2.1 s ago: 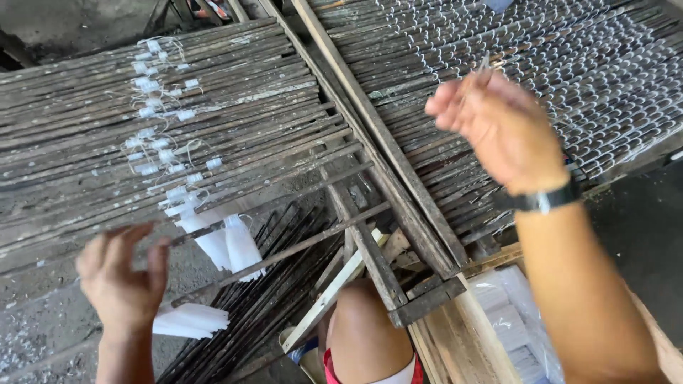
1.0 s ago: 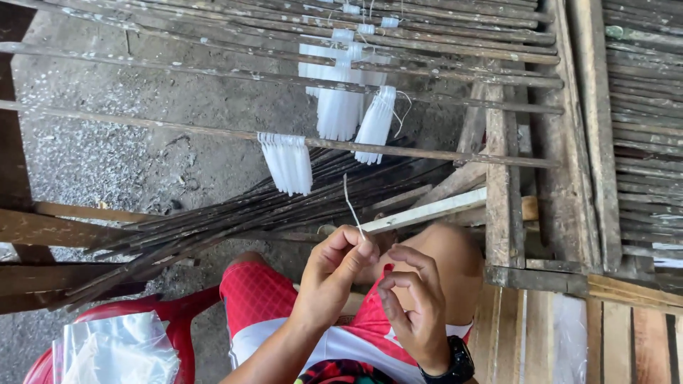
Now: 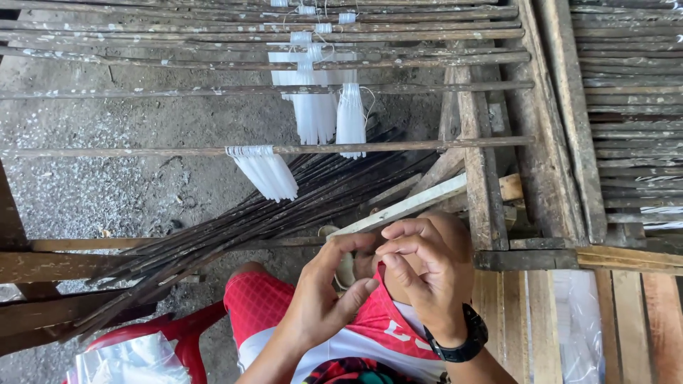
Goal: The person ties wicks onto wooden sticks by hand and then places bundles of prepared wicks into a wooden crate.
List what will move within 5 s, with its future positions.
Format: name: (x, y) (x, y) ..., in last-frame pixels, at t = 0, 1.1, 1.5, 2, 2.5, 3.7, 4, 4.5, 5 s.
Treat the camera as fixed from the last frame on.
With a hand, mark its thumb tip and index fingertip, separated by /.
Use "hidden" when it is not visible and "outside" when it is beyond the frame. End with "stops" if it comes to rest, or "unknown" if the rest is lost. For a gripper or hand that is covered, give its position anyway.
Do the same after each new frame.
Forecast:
short white string: (376, 265) (172, 127) (170, 144) (175, 142) (179, 139) (276, 171) (297, 177) (305, 174) (249, 192)
bundle of thin white candles: (265, 173) (265, 173) (263, 194) (349, 197) (293, 187) (345, 194) (327, 187) (344, 192) (341, 173)
long wooden stick: (224, 150) (224, 171) (224, 175) (223, 176) (231, 175) (209, 180) stops
left hand: (375, 281)/(369, 244) (175, 128)/(172, 131) (185, 135)/(179, 137) (185, 133)/(181, 139) (181, 130)/(182, 138) (272, 176)/(275, 166) (298, 178)/(297, 174) (303, 175)/(302, 174) (321, 176)/(319, 173)
right hand: (391, 254)/(382, 251) (308, 174)/(304, 160) (242, 173)/(243, 173) (349, 169)/(354, 162) (315, 175)/(344, 168) (338, 163)/(342, 165) stops

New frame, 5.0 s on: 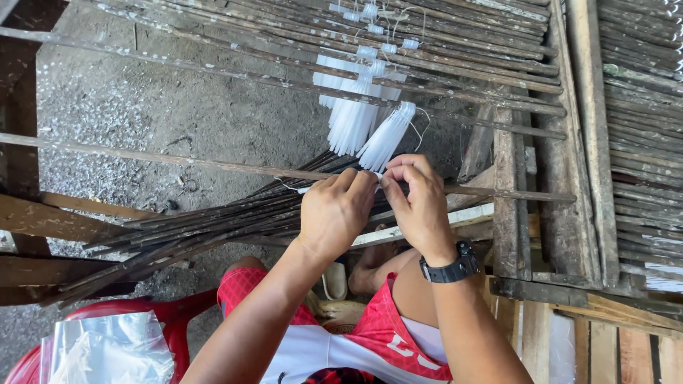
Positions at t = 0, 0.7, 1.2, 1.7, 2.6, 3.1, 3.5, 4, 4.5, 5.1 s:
short white string: (299, 189) (301, 195) (352, 196) (419, 188) (405, 179) (417, 171) (424, 171) (439, 188) (388, 252) (388, 234)
bundle of thin white candles: (378, 187) (375, 187) (383, 206) (384, 233) (378, 229) (387, 220) (388, 229) (381, 222) (375, 216) (375, 215)
left hand: (372, 186)/(369, 183) (374, 190)/(373, 170) (315, 211)/(315, 206) (408, 183)/(405, 183) (400, 185)/(395, 176) (412, 174)/(409, 178) (416, 173)/(414, 176) (432, 183)/(430, 184) (395, 256)/(393, 252) (383, 240)/(385, 243)
right hand: (386, 177)/(386, 180) (392, 188)/(391, 176) (399, 186)/(395, 190) (429, 184)/(428, 188) (417, 170)/(415, 174) (427, 162)/(423, 161) (435, 161)/(428, 156) (452, 183)/(453, 191) (396, 244)/(378, 251) (392, 228)/(388, 235)

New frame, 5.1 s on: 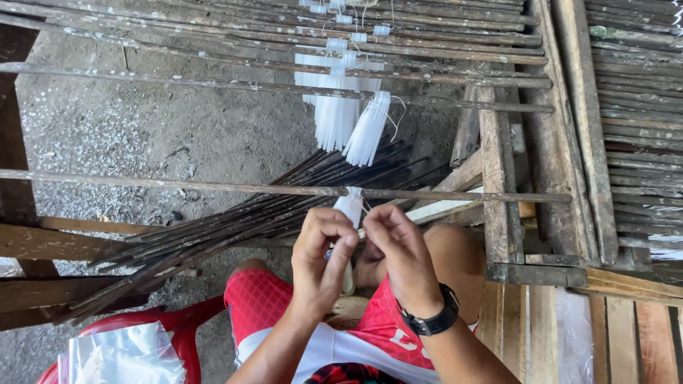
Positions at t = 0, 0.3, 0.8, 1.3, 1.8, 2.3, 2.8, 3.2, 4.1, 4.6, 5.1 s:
short white string: (362, 228) (374, 211) (380, 215) (380, 209) (379, 211) (379, 214) (383, 214) stops
left hand: (353, 235)/(357, 238) (364, 204)/(369, 210) (376, 205)/(371, 207) (370, 206)/(372, 213) (370, 209)/(372, 220) (371, 206)/(375, 221) (374, 210)/(378, 220) (375, 210)/(377, 220) (375, 208)/(376, 221) (376, 209)/(377, 222) (377, 214)/(379, 215)
right hand: (368, 222)/(366, 229) (382, 211)/(377, 217) (387, 216)/(383, 222) (391, 206)/(393, 208) (387, 209)/(388, 210) (384, 216)/(391, 214) (389, 216)/(393, 219) (393, 213)/(389, 212) (396, 211)/(390, 212) (387, 219)/(388, 214) (396, 209)/(393, 214)

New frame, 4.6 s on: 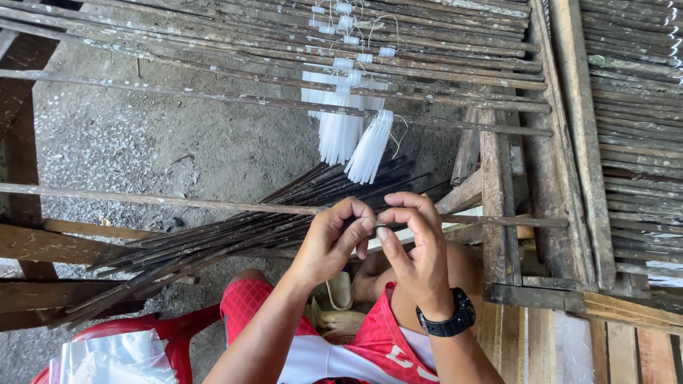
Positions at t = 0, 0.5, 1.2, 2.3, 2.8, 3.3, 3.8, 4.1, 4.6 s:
short white string: (378, 224) (381, 223) (388, 216) (375, 184) hidden hidden hidden hidden hidden
bundle of thin white candles: hidden hidden (351, 233) (348, 222) (350, 173) (349, 147) stops
long wooden stick: (251, 207) (251, 207) (251, 207) (251, 207) (257, 124) (265, 91) (239, 96) (235, 89) (250, 73)
long wooden stick: (261, 101) (261, 101) (261, 101) (261, 101) (261, 101) (264, 78) (237, 72) (237, 72) (251, 65)
bundle of thin white candles: (370, 146) (370, 146) (370, 146) (370, 146) (370, 146) (375, 120) (371, 134) stops
left hand: (373, 219)/(374, 232) (373, 224)/(375, 225) (362, 214)/(359, 213) (365, 182)/(383, 175) (364, 119)/(359, 83) (359, 104)/(346, 75) (355, 128)/(332, 65) (348, 114)/(324, 54) (343, 97)/(317, 60)
right hand: (383, 229)/(384, 224) (392, 220)/(390, 224) (411, 213)/(405, 222) (403, 211)/(397, 205) (384, 150)/(390, 113) (375, 131)/(382, 89) (375, 158)/(392, 116) (363, 276)/(382, 230) (487, 232)/(519, 196)

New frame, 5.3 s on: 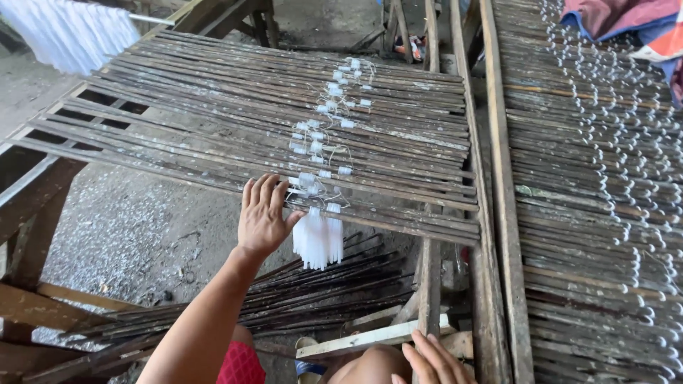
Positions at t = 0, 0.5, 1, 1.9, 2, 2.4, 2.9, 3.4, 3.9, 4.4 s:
long wooden stick: (235, 190) (236, 191) (214, 187) (209, 202) (209, 204) (212, 202) (272, 218) stops
long wooden stick: (237, 182) (238, 184) (222, 184) (222, 198) (222, 198) (224, 194) (285, 200) stops
left hand: (306, 213)/(286, 180) (306, 213)/(285, 181) (292, 213)/(279, 181) (279, 238)/(272, 205) (279, 241)/(274, 208) (281, 242)/(275, 209) outside/(208, 381) outside outside outside
right hand: (395, 371)/(405, 346) (396, 371)/(407, 349) (396, 352)/(406, 334) (393, 354)/(402, 341) (394, 355)/(403, 342) (395, 359)/(401, 348) (390, 368)/(395, 359) outside outside (251, 340)/(243, 321)

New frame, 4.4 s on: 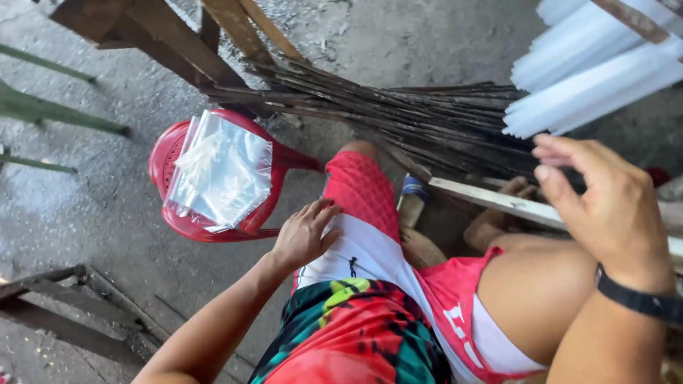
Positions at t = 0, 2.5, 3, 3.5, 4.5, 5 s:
clear plastic bag: hidden hidden hidden hidden (657, 172) (577, 171)
right hand: (544, 174)/(538, 145) outside outside outside outside (657, 170)/(649, 162)

